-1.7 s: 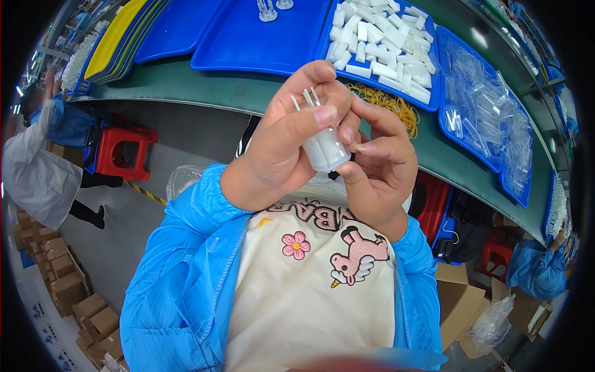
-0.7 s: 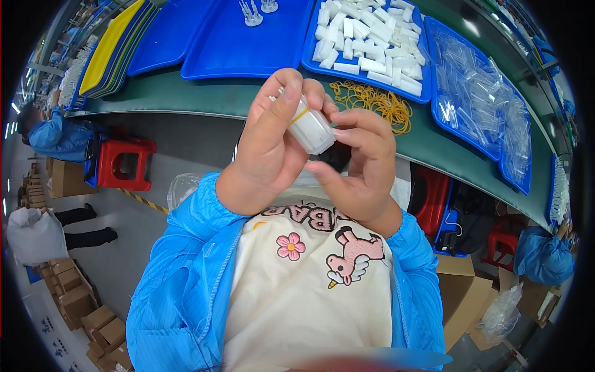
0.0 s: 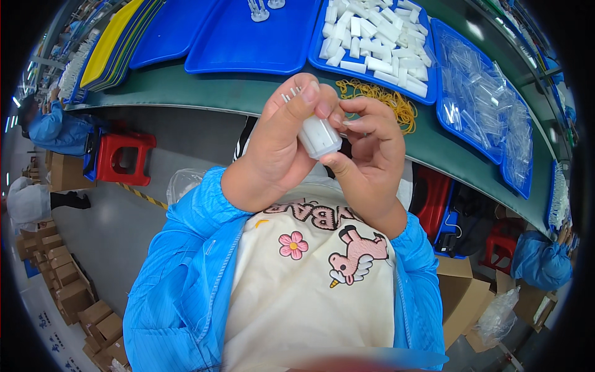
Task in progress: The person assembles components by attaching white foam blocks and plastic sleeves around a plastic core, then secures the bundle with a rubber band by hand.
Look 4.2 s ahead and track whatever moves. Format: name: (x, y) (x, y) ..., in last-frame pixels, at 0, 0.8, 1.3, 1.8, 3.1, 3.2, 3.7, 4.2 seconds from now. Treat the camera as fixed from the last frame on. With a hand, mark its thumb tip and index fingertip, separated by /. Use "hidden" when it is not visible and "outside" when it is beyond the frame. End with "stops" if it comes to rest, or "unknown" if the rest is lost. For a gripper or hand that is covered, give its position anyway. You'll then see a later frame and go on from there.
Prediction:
rubber-banded foam and sleeve bundle: (316, 131) (313, 126) (317, 133) (319, 120) (292, 97) (251, 55) (226, 31) (226, 31)
left hand: (306, 85)/(310, 104) (287, 80)/(303, 92) (298, 82)/(313, 105) (289, 81)/(302, 84) (280, 76)/(274, 46) (254, 38)/(241, 18) (244, 44)/(237, 38) (308, 162)/(305, 163)
right hand: (321, 163)/(352, 122) (317, 158)/(340, 127) (323, 157)/(345, 137) (319, 150)/(342, 121) (319, 144)/(339, 113) (350, 127)/(367, 101) (448, 85)/(455, 70) (435, 73)/(429, 55)

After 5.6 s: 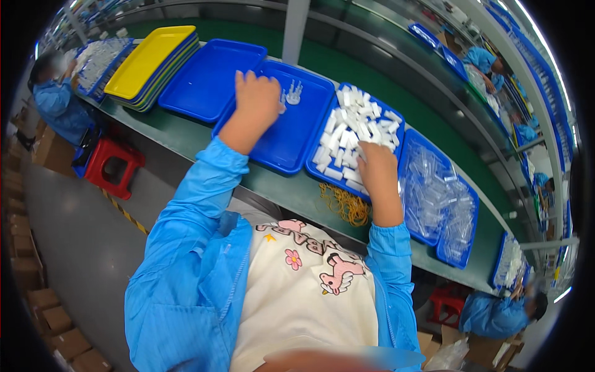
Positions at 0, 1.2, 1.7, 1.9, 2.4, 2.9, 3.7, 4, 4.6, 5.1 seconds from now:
pronged plastic core: (282, 104) (306, 147) (332, 159) (333, 160) (333, 173) (335, 176) (319, 157) (325, 165) (330, 174) (331, 181)
white foam block: hidden (371, 161) (361, 175) (362, 176) (352, 180) (339, 181) (321, 165) (327, 173) (330, 182) (332, 192)
white foam block: hidden hidden hidden hidden hidden hidden (364, 169) (364, 176) (352, 178) (334, 181)
left hand: (277, 103)/(272, 86) (301, 159)/(310, 138) (324, 170)/(328, 154) (325, 171)/(331, 149) (317, 184)/(328, 162) (323, 189)/(334, 168) (310, 167)/(318, 152) (312, 176)/(322, 157) (316, 184)/(327, 166) (317, 192)/(328, 176)
right hand: (363, 159)/(362, 147) (376, 171)/(377, 161) (368, 176)/(367, 169) (369, 177)/(370, 170) (361, 182)/(363, 177) (350, 185)/(351, 182) (364, 175)/(368, 170) (366, 176)/(367, 171) (361, 183)/(363, 176) (342, 189)/(342, 180)

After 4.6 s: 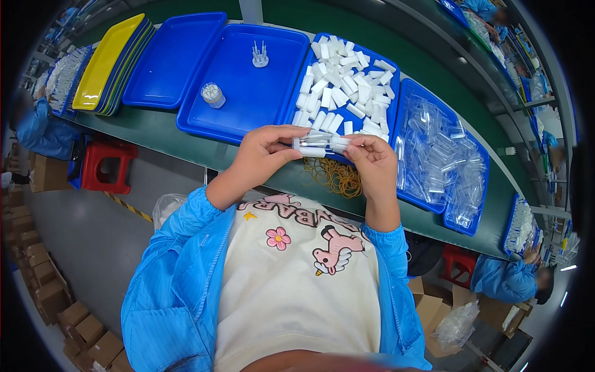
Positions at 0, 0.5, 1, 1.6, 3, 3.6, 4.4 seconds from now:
pronged plastic core: (310, 144) (312, 152) (289, 129) (299, 136) (313, 154) (293, 133) (303, 143)
white foam block: (339, 143) (318, 150) (291, 126) hidden hidden hidden hidden
white foam block: hidden hidden hidden (345, 153) (319, 154) (295, 131) hidden
left hand: (297, 156)/(307, 134) (300, 164)/(311, 144) (281, 135)/(286, 120) (286, 144)/(291, 123) (302, 165)/(310, 146) (283, 137)/(289, 121) (288, 151)/(296, 129)
right hand: (351, 148)/(352, 140) (329, 158)/(328, 147) (345, 163)/(349, 152) (347, 163)/(349, 152) (325, 164)/(326, 152) (342, 148)/(339, 135) (348, 151)/(352, 139)

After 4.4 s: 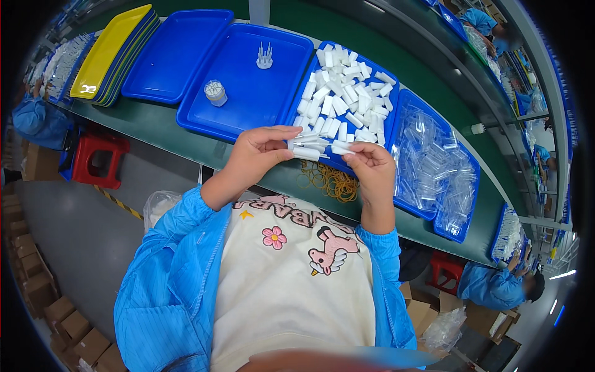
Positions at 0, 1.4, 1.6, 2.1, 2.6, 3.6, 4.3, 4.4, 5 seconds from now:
white foam block: (343, 148) (360, 129) (362, 136) (338, 145) (316, 152) (299, 135) hidden hidden hidden
clear plastic sleeve: hidden hidden hidden hidden hidden (392, 153) (326, 155) stops
left hand: (290, 154)/(299, 133) (282, 150)/(292, 126) (282, 150)/(293, 126) (286, 153)/(296, 132) (298, 162)/(310, 143) (284, 141)/(292, 126) (290, 158)/(300, 143) (291, 161)/(302, 145) (290, 167)/(301, 148)
right hand: (347, 158)/(352, 146) (362, 137)/(366, 129) (366, 143)/(368, 136) (345, 154)/(348, 143) (319, 162)/(322, 148) (392, 162)/(397, 151) (336, 161)/(340, 148) stops

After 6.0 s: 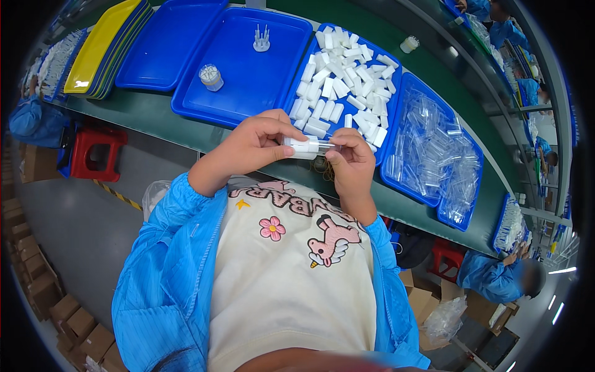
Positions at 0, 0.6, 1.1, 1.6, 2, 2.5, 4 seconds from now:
pronged plastic core: (301, 147) (298, 148) (297, 145) (298, 145) (309, 148) (319, 146) (319, 173)
clear plastic sleeve: (319, 146) (324, 149) (319, 151) (321, 151) (330, 152) (333, 152) (324, 178)
left hand: (286, 155)/(303, 143) (289, 153)/(296, 147) (302, 153)/(292, 144) (302, 154)/(300, 146) (298, 158)/(305, 146) (297, 175)/(309, 141) (284, 171)/(303, 159)
right hand: (324, 155)/(333, 141) (326, 157)/(334, 145) (320, 165)/(332, 149) (322, 164)/(334, 149) (328, 165)/(338, 148) (323, 161)/(356, 139) (329, 200)/(350, 189)

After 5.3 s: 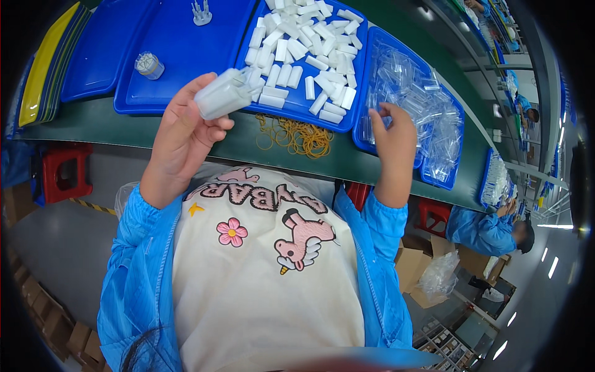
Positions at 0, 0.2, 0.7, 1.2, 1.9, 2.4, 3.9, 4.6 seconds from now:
pronged plastic core: (224, 94) (238, 98) (247, 110) (246, 118) (243, 119) (250, 126) (254, 129) (264, 138)
clear plastic sleeve: (226, 99) (241, 102) hidden hidden hidden hidden hidden hidden
clear plastic sleeve: hidden (376, 107) (351, 95) (306, 110) (284, 113) (282, 116) (263, 126) (276, 138)
left hand: (188, 107)/(216, 80) (206, 107)/(225, 85) (229, 118)/(240, 95) (230, 129)/(242, 104) (227, 132)/(237, 107) (237, 147)/(250, 119) (246, 162)/(247, 131) (257, 183)/(257, 148)
right hand: (373, 115)/(383, 108) (370, 111)/(380, 102) (356, 111)/(357, 89) (328, 112)/(318, 102) (307, 124)/(305, 109) (303, 127)/(301, 112) (261, 144)/(279, 112) (274, 147)/(285, 115)

